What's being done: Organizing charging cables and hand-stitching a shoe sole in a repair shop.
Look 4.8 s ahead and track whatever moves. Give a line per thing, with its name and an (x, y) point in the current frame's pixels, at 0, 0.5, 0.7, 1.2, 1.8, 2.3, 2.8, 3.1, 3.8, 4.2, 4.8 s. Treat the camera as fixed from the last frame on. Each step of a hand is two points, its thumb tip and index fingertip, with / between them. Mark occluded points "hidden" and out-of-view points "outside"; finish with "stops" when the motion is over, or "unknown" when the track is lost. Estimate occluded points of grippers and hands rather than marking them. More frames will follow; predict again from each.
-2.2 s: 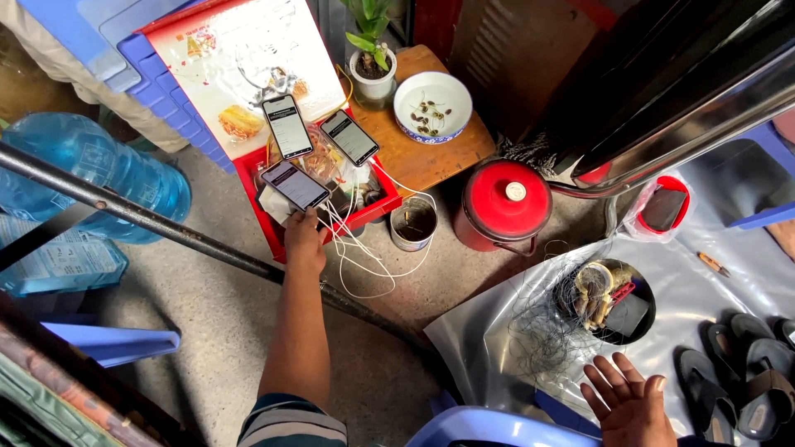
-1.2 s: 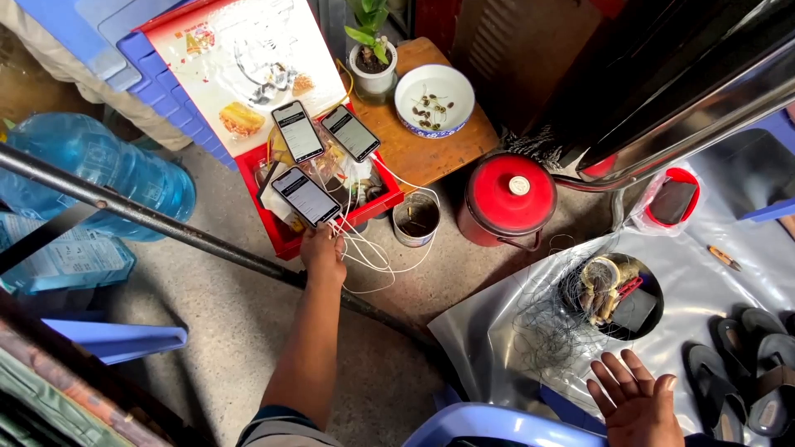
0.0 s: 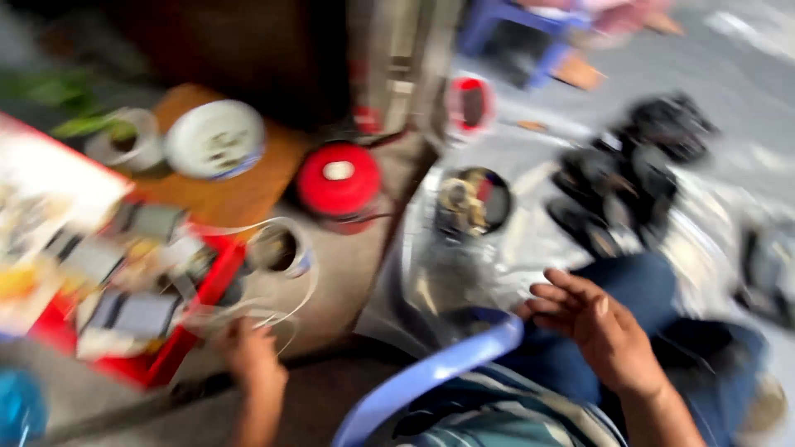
black sandal with stitched sole: hidden (688, 379) (688, 379) (711, 421) (756, 444) (764, 437) (771, 440) (766, 439) (789, 446) outside outside
thin stitching thread: hidden hidden hidden hidden hidden (782, 408) outside hidden hidden hidden hidden
left hand: (248, 322)/(242, 318) (576, 329)/(587, 309) (720, 387)/(747, 338) (706, 427)/(719, 395) outside/(763, 419) (764, 378)/(755, 378) (790, 445)/(793, 427) (785, 444)/(787, 436) outside outside outside
right hand: (600, 302)/(553, 276) outside (769, 432)/(771, 411) outside outside outside outside outside outside outside outside

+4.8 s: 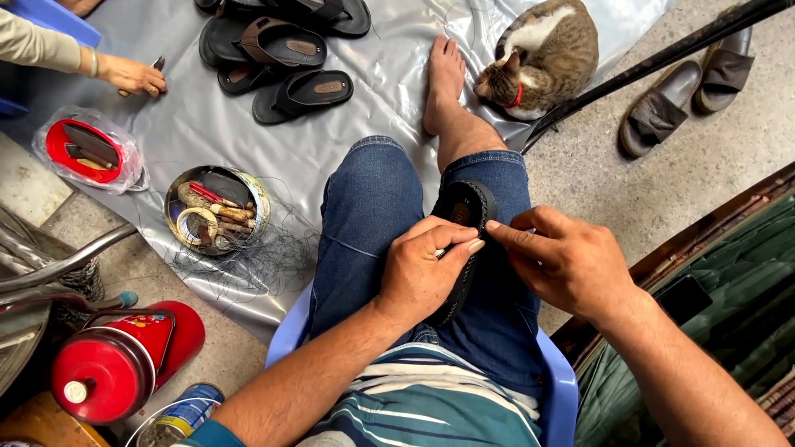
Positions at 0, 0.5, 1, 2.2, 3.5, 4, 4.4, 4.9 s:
black sandal with stitched sole: (462, 248) (460, 254) (456, 253) (440, 261) stops
stitching awl with wooden handle: (509, 233) (493, 236) (489, 232) (504, 231) hidden hidden (506, 237) (514, 242)
thin stitching thread: hidden (458, 249) (469, 232) (468, 233) (479, 233) (473, 236) (443, 244) (462, 239)
left hand: (476, 240)/(479, 229) (436, 256)/(433, 255) (457, 241)/(478, 209) (439, 237)/(443, 202) (403, 261)/(413, 237) (383, 264)/(394, 235) (397, 283)/(408, 280) (437, 242)/(444, 223)
right hand: (515, 246)/(491, 229) (506, 247)/(483, 229) (500, 251)/(480, 230) (493, 229)/(489, 239) unknown

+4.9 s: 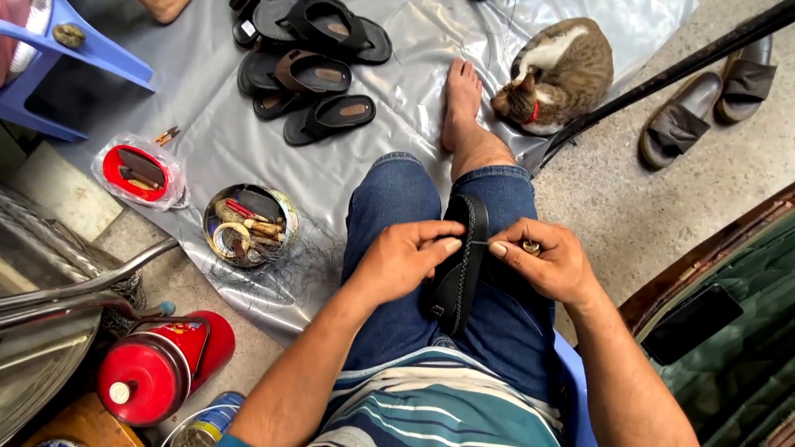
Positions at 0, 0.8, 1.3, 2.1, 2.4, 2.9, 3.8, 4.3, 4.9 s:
black sandal with stitched sole: (457, 264) (449, 266) (454, 271) (453, 280) (477, 268) (453, 281) (455, 280) (439, 303) (410, 300)
stitching awl with wooden handle: (529, 247) (524, 249) (551, 225) (508, 254) (502, 254) (493, 255) (503, 250) (532, 247) hidden
thin stitching thread: (478, 243) (424, 242) hidden hidden hidden hidden (380, 262) hidden hidden
left hand: (455, 246)/(462, 229) (279, 208)/(264, 183) (464, 277)/(457, 232) (463, 330)/(454, 253) (474, 326)/(484, 253) (457, 326)/(446, 256) (308, 273)/(313, 252) (443, 290)/(449, 245) (389, 347)/(418, 220)
right hand: (493, 245)/(494, 244) (531, 268)/(509, 226) (524, 222)/(524, 191) (482, 262)/(477, 211) (503, 250)/(509, 199) (461, 262)/(465, 208) (472, 253)/(477, 202) (513, 246)/(504, 207) (425, 278)/(433, 273)

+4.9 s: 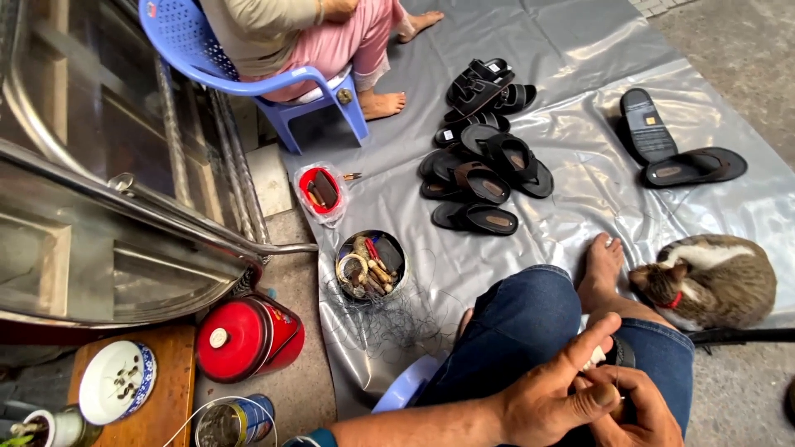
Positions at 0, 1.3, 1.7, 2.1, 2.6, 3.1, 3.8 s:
black sandal with stitched sole: (609, 372) (601, 368) (605, 379) (585, 400) (592, 399) (607, 398) (615, 398)
left hand: (605, 391)/(612, 320) (598, 369)/(607, 348) (600, 388)/(610, 359) (613, 384)/(614, 368) (620, 379)/(622, 365) (639, 382)/(645, 374) (648, 387)/(655, 374)

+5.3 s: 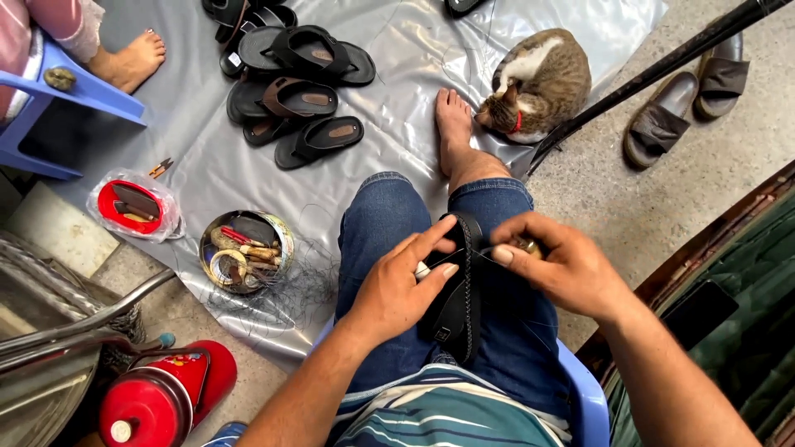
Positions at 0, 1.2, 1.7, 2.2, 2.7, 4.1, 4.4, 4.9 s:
stitching awl with wooden handle: (527, 247) hidden (535, 239) (525, 248) (527, 258) (505, 238) stops
left hand: (450, 268)/(456, 216) (406, 263)/(416, 255) (427, 302)/(440, 300) (416, 287)/(433, 266) (460, 276)/(463, 238) (485, 251)/(482, 244) stops

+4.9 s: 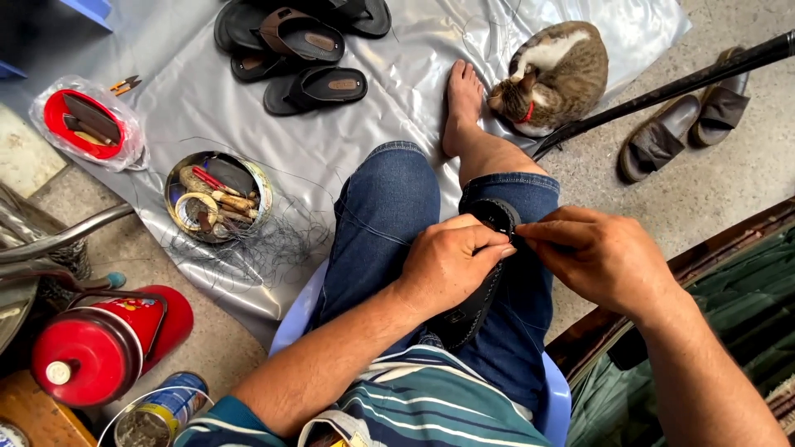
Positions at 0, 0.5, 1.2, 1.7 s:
black sandal with stitched sole: (477, 276) (481, 286) (524, 278) (518, 282)
stitching awl with wooden handle: (527, 233) (532, 240) (603, 236) (607, 249)
thin stitching thread: hidden hidden (582, 237) (563, 244)
left hand: (511, 248)/(508, 242) (501, 250)/(511, 247) (557, 235)/(575, 216) (540, 245)/(562, 217)
right hand: (534, 246)/(520, 230) (535, 253)/(519, 235) (629, 266)/(590, 233) (577, 246)/(570, 236)

